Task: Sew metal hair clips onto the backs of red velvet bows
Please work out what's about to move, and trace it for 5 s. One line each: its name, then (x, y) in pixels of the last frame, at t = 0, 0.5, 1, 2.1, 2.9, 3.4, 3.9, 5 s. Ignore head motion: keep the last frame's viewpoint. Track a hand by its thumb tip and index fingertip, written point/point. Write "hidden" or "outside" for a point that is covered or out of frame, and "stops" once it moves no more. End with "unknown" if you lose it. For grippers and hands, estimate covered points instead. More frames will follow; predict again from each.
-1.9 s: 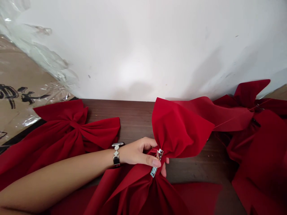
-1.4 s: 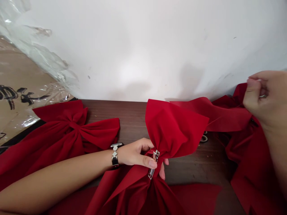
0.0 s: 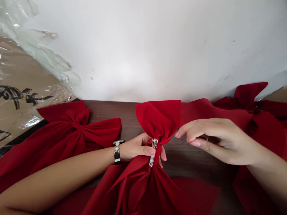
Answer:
left hand: (157, 152)/(164, 153) (157, 154)/(163, 146) (160, 153)/(161, 142) (159, 154)/(161, 142) (160, 159)/(165, 150) (160, 157)/(165, 149) (160, 157)/(166, 149) (163, 156)/(165, 151)
right hand: (192, 141)/(194, 147) (174, 147)/(173, 153) (175, 135)/(176, 139) (174, 134)/(176, 137) (172, 140)/(174, 144) (171, 141)/(176, 146) (176, 142)/(179, 150) (172, 144)/(176, 154)

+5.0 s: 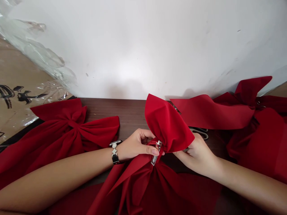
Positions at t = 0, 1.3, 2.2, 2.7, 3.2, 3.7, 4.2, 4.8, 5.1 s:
red velvet bow with metal hair clip: (157, 155) (157, 152) (159, 155) (153, 148) (155, 153) stops
left hand: (161, 156)/(163, 149) (163, 145)/(160, 139) (165, 151)/(165, 142) (156, 136)/(155, 130) (156, 147)/(159, 137) (158, 152)/(159, 144) (159, 152)/(158, 146) (160, 152)/(159, 148) (159, 152)/(158, 149)
right hand: (171, 142)/(174, 153) (180, 146)/(175, 148) (198, 129)/(199, 140) unknown

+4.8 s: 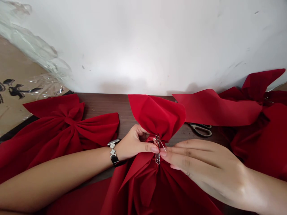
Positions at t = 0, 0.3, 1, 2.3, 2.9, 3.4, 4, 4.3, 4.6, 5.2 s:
red velvet bow with metal hair clip: (157, 153) (157, 153) (158, 154) (159, 156) (160, 159) (158, 158) (159, 160) (159, 159) stops
sewing needle with red thread: (162, 146) (162, 146) (163, 147) (162, 160) (163, 157) hidden hidden hidden hidden hidden
left hand: (162, 151)/(161, 146) (162, 151)/(159, 146) (165, 154)/(162, 146) (164, 160)/(160, 150) (166, 162)/(160, 152) (164, 158)/(163, 147) (165, 166)/(163, 147) (164, 161)/(163, 147) (162, 158)/(161, 145) (164, 158)/(160, 143)
right hand: (179, 164)/(163, 159) (180, 165)/(162, 159) (183, 168)/(163, 160) (169, 159)/(170, 169) (167, 158)/(172, 166) (178, 133)/(183, 134) (171, 170)/(165, 161) (172, 169)/(166, 162) (173, 159)/(171, 158) (169, 155)/(172, 165)

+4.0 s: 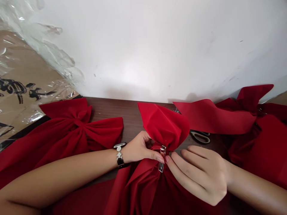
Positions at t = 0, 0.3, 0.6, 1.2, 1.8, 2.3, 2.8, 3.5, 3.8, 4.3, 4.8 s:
left hand: (167, 165)/(165, 150) (166, 161)/(165, 150) (165, 158)/(164, 147) (166, 159)/(162, 146) (166, 161)/(164, 146) (167, 165)/(165, 150) (166, 159)/(170, 151) (169, 155)/(169, 149) (165, 154)/(171, 151) (167, 156)/(172, 154) (170, 159)/(173, 158)
right hand: (172, 170)/(167, 162) (173, 169)/(168, 162) (174, 159)/(172, 159) (171, 156)/(173, 167) (167, 157)/(175, 164) (177, 141)/(183, 146) (180, 141)/(179, 140) (172, 138)/(170, 136) (187, 144)/(181, 143) (173, 147)/(181, 152) (173, 152)/(172, 154)

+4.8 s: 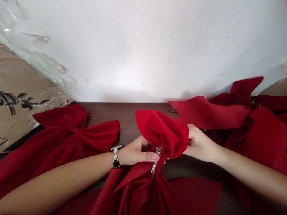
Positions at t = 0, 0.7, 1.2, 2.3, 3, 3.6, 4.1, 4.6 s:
red velvet bow with metal hair clip: (157, 162) (157, 156) (159, 157) (159, 166) (160, 169) (156, 154) (154, 147) (154, 146)
sewing needle with red thread: hidden hidden hidden hidden hidden hidden (185, 103) (215, 110)
left hand: (163, 160)/(168, 158) (162, 150)/(164, 143) (163, 154)/(162, 148) (163, 169)/(167, 160) (165, 171)/(169, 167) (160, 147)/(163, 140) (155, 130)/(156, 127) (154, 129)/(155, 125)
right hand: (167, 153)/(166, 155) (168, 149)/(164, 141) (166, 141)/(173, 146) (191, 152)/(190, 157) unknown

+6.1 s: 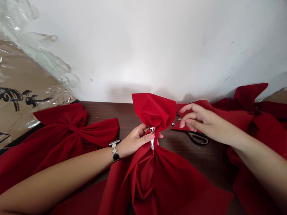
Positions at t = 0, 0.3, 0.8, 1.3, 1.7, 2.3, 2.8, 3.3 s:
red velvet bow with metal hair clip: (153, 146) (154, 148) (153, 149) (155, 146) (157, 144) (160, 141) (161, 143) (161, 144)
left hand: (155, 134)/(159, 129) (158, 137)/(162, 132) (156, 140)/(157, 139) (158, 136)/(160, 132) (159, 135)/(162, 132) (162, 133)/(166, 131) (163, 133)/(167, 131) (164, 133)/(168, 131)
right hand: (186, 119)/(182, 114) (172, 127)/(173, 131) (176, 125)/(177, 128) (169, 127)/(172, 129) (170, 127)/(175, 133) (173, 124)/(176, 128) (171, 121)/(172, 129) (170, 128)/(174, 134)

